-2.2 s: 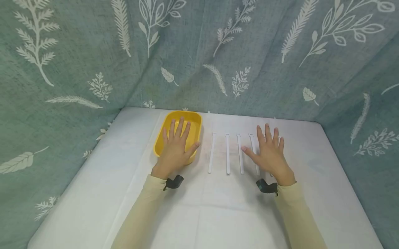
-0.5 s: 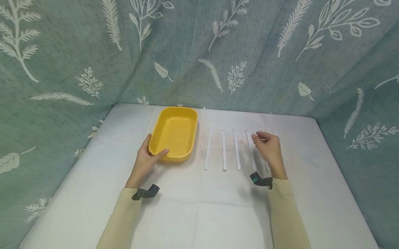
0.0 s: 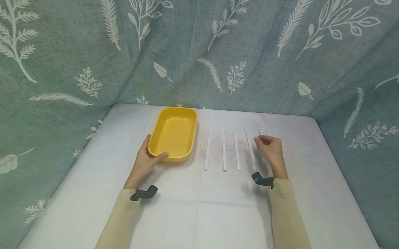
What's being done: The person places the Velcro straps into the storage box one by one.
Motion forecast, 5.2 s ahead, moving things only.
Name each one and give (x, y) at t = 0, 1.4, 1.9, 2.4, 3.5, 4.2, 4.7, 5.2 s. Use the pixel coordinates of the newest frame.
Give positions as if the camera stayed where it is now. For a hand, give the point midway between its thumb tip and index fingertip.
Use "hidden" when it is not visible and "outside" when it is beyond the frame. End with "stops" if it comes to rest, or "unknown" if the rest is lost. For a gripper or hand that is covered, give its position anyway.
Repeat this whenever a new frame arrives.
right hand: (249, 138) (246, 144) (246, 146) (245, 147) (243, 151) (242, 150) (242, 149) (241, 147)

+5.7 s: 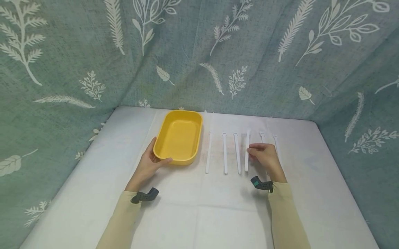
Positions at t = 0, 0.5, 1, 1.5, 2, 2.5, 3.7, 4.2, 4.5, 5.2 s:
white Velcro strap: (247, 150) (242, 146) (234, 138) (224, 132) (214, 127) (206, 124) (186, 126) (181, 128) (177, 129) (175, 133)
right hand: (241, 148) (236, 144) (227, 137) (218, 130) (207, 126) (199, 124) (179, 125) (175, 127) (171, 128) (168, 132)

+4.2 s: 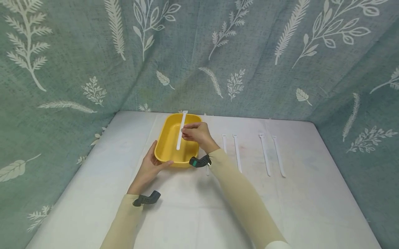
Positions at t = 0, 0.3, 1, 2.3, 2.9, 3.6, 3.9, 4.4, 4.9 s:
white Velcro strap: (181, 130) (178, 131) (175, 135) (173, 141) (170, 142) stops
right hand: (175, 129) (171, 131) (168, 135) (166, 141) (163, 142) (162, 144) (162, 144) (165, 139) (171, 132)

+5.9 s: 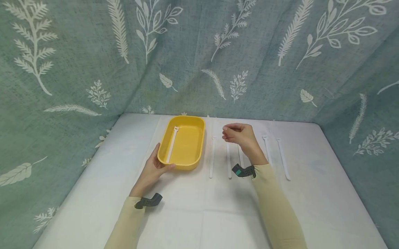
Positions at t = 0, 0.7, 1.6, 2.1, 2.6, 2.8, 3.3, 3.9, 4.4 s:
right hand: (216, 128) (236, 134) (239, 144) (237, 148) (236, 150) (235, 151) (233, 153) (233, 151) (233, 149)

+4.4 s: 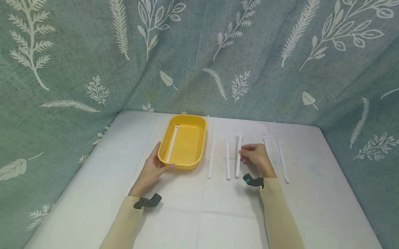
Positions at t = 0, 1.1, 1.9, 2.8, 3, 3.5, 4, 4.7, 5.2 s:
white Velcro strap: (239, 155) (235, 149) (227, 138) (215, 129) (211, 128) (202, 127) (195, 128) (187, 133) (184, 135)
right hand: (233, 150) (230, 144) (221, 133) (209, 124) (205, 123) (196, 123) (189, 124) (181, 129) (178, 131)

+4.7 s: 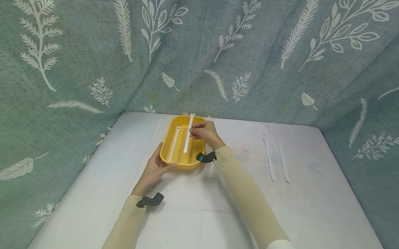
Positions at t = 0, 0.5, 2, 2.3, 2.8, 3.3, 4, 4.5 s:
white Velcro strap: (189, 133) (186, 135) (181, 141) (181, 142) (180, 144) stops
right hand: (183, 129) (179, 131) (175, 138) (175, 140) (175, 141) (175, 142) (174, 142) (174, 137)

